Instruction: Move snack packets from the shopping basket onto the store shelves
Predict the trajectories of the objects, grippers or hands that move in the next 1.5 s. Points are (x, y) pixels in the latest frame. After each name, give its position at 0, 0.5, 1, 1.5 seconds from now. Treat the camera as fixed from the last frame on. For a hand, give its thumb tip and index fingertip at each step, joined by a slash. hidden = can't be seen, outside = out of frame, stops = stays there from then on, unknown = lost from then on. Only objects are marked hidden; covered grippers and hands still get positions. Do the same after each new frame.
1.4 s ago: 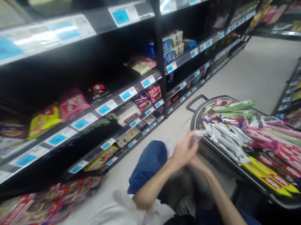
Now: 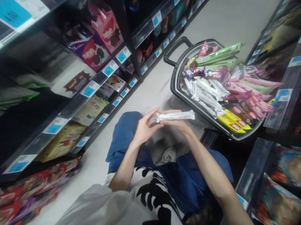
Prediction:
white wrapped snack bar: (175, 116) (174, 117) (173, 118) (157, 109)
left hand: (164, 126)/(160, 109) (161, 124)/(158, 110) (160, 124)/(156, 110) (155, 117)/(151, 109)
right hand: (161, 123)/(160, 115) (161, 126)/(160, 116) (160, 125)/(158, 117) (156, 118)/(160, 122)

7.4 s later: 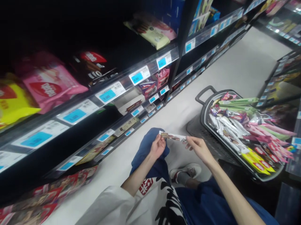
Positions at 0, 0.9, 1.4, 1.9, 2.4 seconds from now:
white wrapped snack bar: (174, 137) (173, 137) (158, 139) (148, 134) (155, 124)
left hand: (160, 136)/(159, 134) (162, 136)/(160, 133) (152, 138)/(153, 134) (149, 131)/(146, 127) (154, 128)/(154, 123)
right hand: (185, 136)/(183, 144) (189, 143)/(184, 142) (173, 150)/(170, 146) (153, 151)/(155, 148) unknown

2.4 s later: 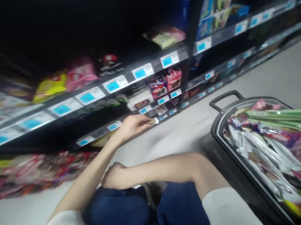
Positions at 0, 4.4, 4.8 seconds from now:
long light green snack packet: (275, 115) (275, 115) (291, 93)
left hand: (150, 125)/(152, 121) (141, 101)/(143, 99) (141, 100)/(145, 98)

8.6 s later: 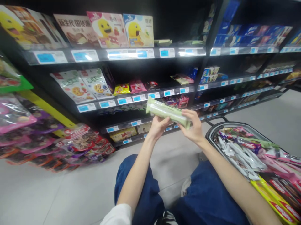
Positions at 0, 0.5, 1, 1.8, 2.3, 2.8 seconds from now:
long light green snack packet: (168, 112) (168, 114) (169, 115) (169, 110) (171, 112) (175, 111)
left hand: (171, 118)/(168, 109) (173, 121)/(170, 108) (171, 116)/(171, 114) (165, 111)/(168, 111) (174, 116)/(170, 109) (180, 125)/(171, 107)
right hand: (179, 124)/(181, 114) (186, 123)/(181, 116) (184, 118)/(177, 121) (185, 116)/(173, 125) (173, 129)/(171, 125) (174, 131)/(172, 124)

